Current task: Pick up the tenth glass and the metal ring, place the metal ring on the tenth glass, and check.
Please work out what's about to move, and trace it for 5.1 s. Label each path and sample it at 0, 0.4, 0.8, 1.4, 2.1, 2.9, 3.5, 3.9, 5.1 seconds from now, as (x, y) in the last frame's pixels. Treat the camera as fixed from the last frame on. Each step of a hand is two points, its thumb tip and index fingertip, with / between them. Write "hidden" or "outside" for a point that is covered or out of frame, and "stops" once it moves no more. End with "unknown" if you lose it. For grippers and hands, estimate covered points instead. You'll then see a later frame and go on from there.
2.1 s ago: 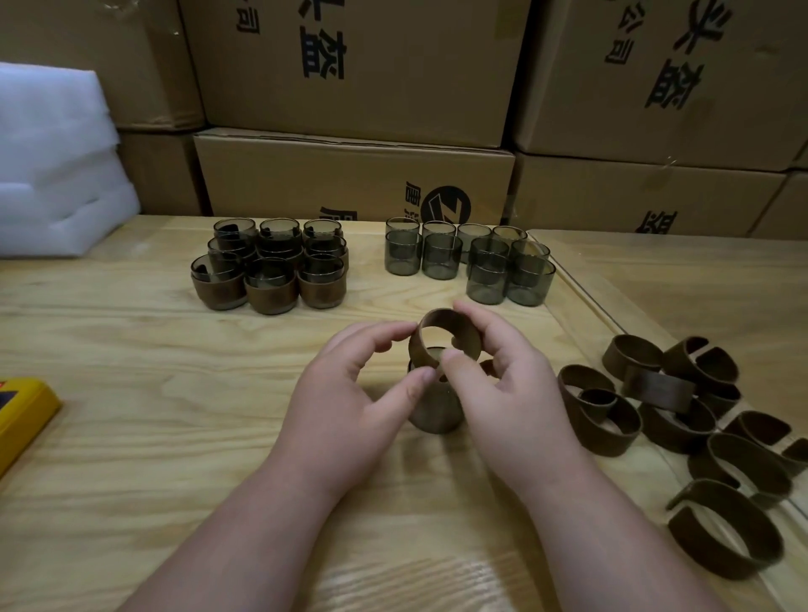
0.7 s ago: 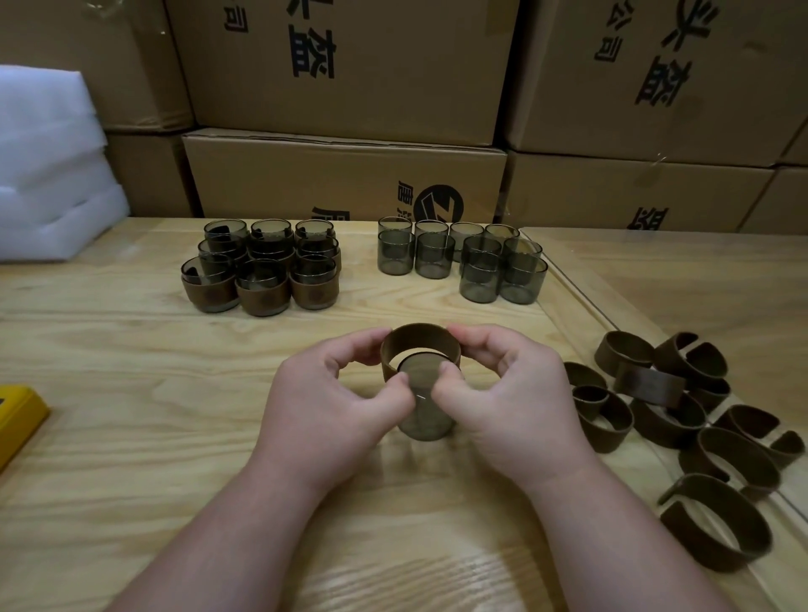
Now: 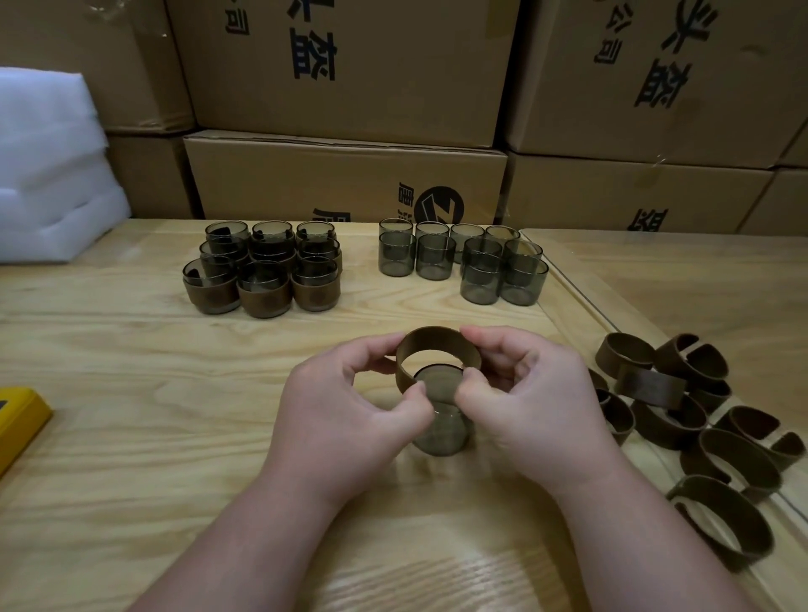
smoky gray glass cup: (441, 411) (441, 411) (441, 411) (441, 411) (420, 392) (417, 391) (426, 368) (408, 353) (199, 312)
brown split metal ring: (438, 358) (443, 383) (440, 379) (426, 371) (417, 385) (416, 385) (423, 355) (409, 354) (201, 320)
left hand: (427, 395)/(426, 342) (432, 418)/(430, 374) (400, 367)/(398, 340) (388, 356)/(390, 331) (372, 366)/(400, 378) (363, 366)/(369, 413) (407, 357)/(407, 335) (394, 384)/(379, 317) (227, 301)/(156, 289)
right hand: (460, 380)/(455, 324) (467, 406)/(450, 344) (489, 344)/(474, 327) (463, 338)/(443, 354) (454, 356)/(437, 384) (451, 366)/(435, 399) (447, 341)/(434, 345) (410, 382)/(436, 321) (405, 381)/(395, 364)

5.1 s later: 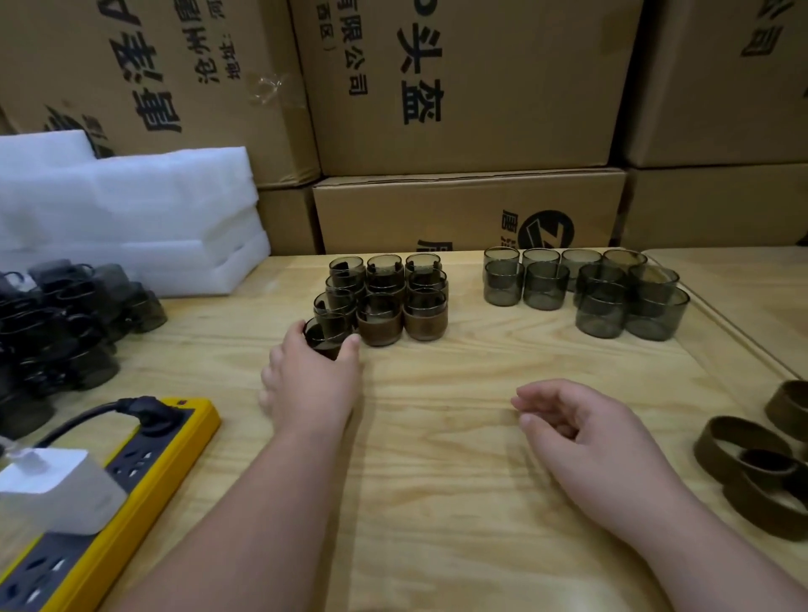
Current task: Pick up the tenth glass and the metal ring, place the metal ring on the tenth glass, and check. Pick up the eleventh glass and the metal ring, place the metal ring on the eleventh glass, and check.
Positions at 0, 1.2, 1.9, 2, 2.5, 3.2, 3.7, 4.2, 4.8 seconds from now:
smoky gray glass cup: (602, 310) (602, 310) (602, 310) (602, 310) (602, 310) (602, 310) (591, 316) (529, 402) (531, 402)

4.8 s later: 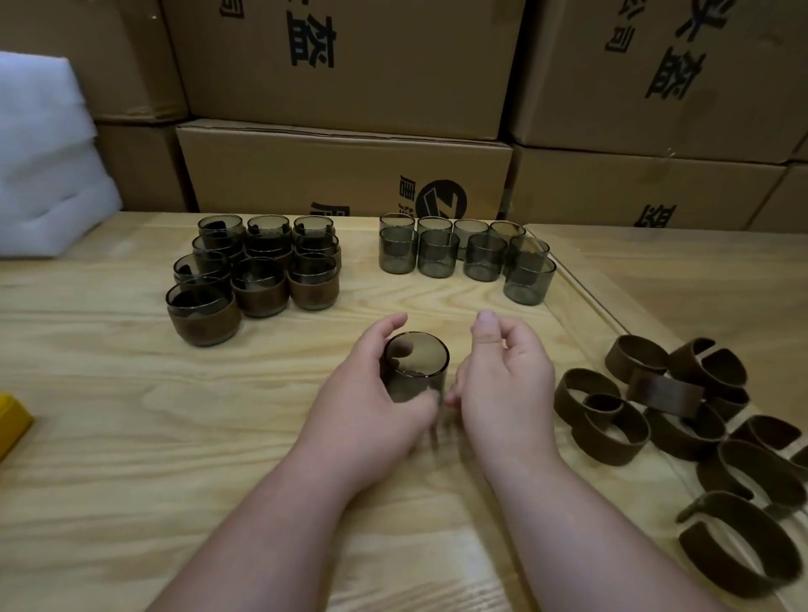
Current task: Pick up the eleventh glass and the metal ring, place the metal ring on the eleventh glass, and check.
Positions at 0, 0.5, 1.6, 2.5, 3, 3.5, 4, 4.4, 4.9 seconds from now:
smoky gray glass cup: (414, 368) (389, 334) (401, 339) (432, 363) (416, 346) (405, 340) (429, 360) (435, 365) (438, 389)
left hand: (441, 397)/(414, 309) (422, 352)/(363, 291) (431, 379)/(402, 308) (435, 404)/(443, 322) (452, 389)/(422, 319) (447, 374)/(402, 309) (465, 405)/(444, 320) (440, 404)/(457, 320) (461, 432)/(469, 336)
right hand: (487, 312)/(469, 333) (429, 331)/(409, 323) (416, 358)/(408, 313) (434, 319)/(442, 335) (447, 329)/(426, 327) (430, 335)/(414, 315) (452, 320)/(448, 341) (400, 349)/(428, 319) (458, 315)/(449, 356)

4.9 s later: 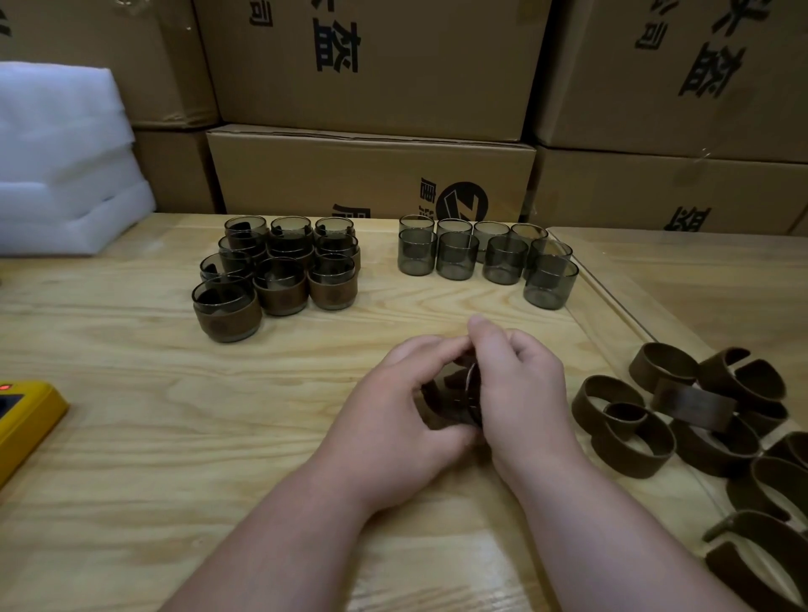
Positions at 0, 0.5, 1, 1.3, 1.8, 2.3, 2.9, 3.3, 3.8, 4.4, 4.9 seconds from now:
smoky gray glass cup: (452, 391) (441, 348) (431, 355) (434, 350) (380, 335) (365, 323) (414, 334) (444, 349) (434, 341) (456, 363) (449, 362)
left hand: (475, 435)/(485, 338) (458, 383)/(415, 317) (474, 396)/(426, 307) (470, 393)/(434, 297) (437, 354)/(383, 308) (404, 318)/(388, 312) (450, 364)/(418, 315) (482, 396)/(453, 307) (459, 389)/(441, 307) (452, 404)/(471, 320) (461, 411)/(462, 325)
right hand: (474, 316)/(465, 358) (523, 321)/(484, 340) (498, 357)/(476, 368) (504, 330)/(452, 332) (481, 324)/(468, 308) (487, 339)/(450, 374) (490, 352)/(458, 350) (483, 345)/(450, 308) (415, 368)/(427, 310) (429, 337)/(452, 332) (479, 326)/(448, 334)

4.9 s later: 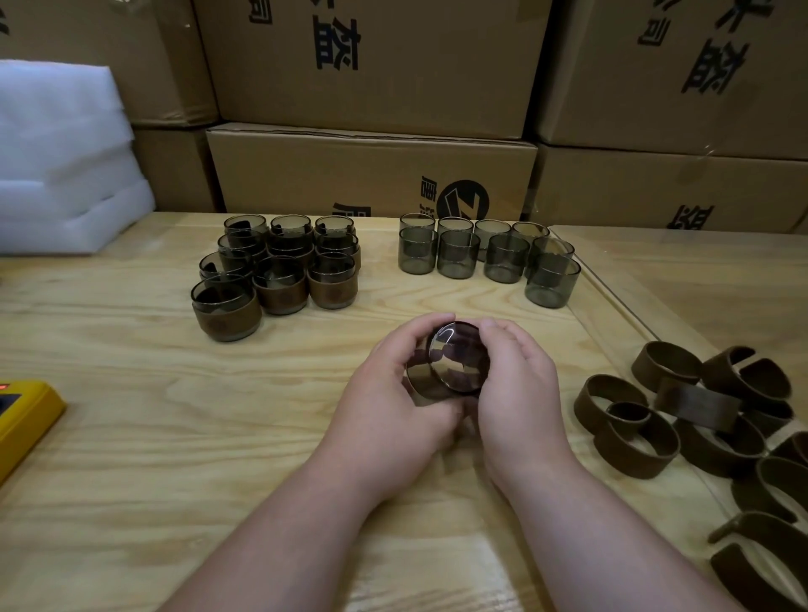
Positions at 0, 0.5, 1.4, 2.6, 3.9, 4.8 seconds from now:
smoky gray glass cup: (449, 361) (432, 343) (440, 350) (442, 362) (460, 387) (459, 386)
brown split metal ring: (636, 440) (636, 440) (636, 440) (636, 440) hidden (584, 316)
left hand: (462, 411)/(463, 323) (467, 388)/(430, 304) (477, 395)/(446, 308) (482, 402)/(450, 326) (497, 425)/(459, 321) (500, 420)/(464, 316)
right hand: (480, 324)/(449, 333) (469, 343)/(430, 320) (474, 325)/(446, 326) (501, 322)/(474, 327) (579, 395)/(574, 348) (592, 310)/(591, 277)

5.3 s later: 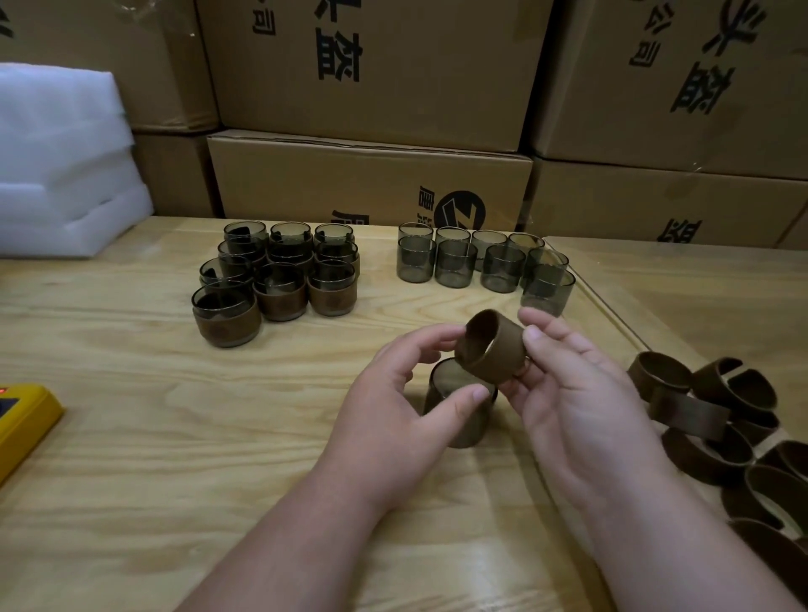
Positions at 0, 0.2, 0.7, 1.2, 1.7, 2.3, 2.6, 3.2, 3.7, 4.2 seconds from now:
brown split metal ring: (492, 346) (489, 351) (461, 336) (451, 338) (451, 348) (470, 362) (468, 366) (457, 366) (466, 370) (457, 382)
left hand: (478, 395)/(468, 331) (468, 388)/(472, 360) (449, 366)/(444, 324) (447, 351)/(428, 314) (456, 368)/(433, 320) (458, 385)/(451, 332) (450, 390)/(450, 340) (423, 357)/(433, 335) (408, 374)/(445, 358) (408, 379)/(438, 369)
right hand: (525, 334)/(519, 311) (518, 330)/(507, 321) (483, 332)/(490, 312) (456, 355)/(476, 326) (455, 376)/(465, 323) (480, 398)/(482, 362) (482, 401)/(477, 359) (473, 373)/(479, 346) (513, 365)/(476, 344) (507, 372)/(484, 377)

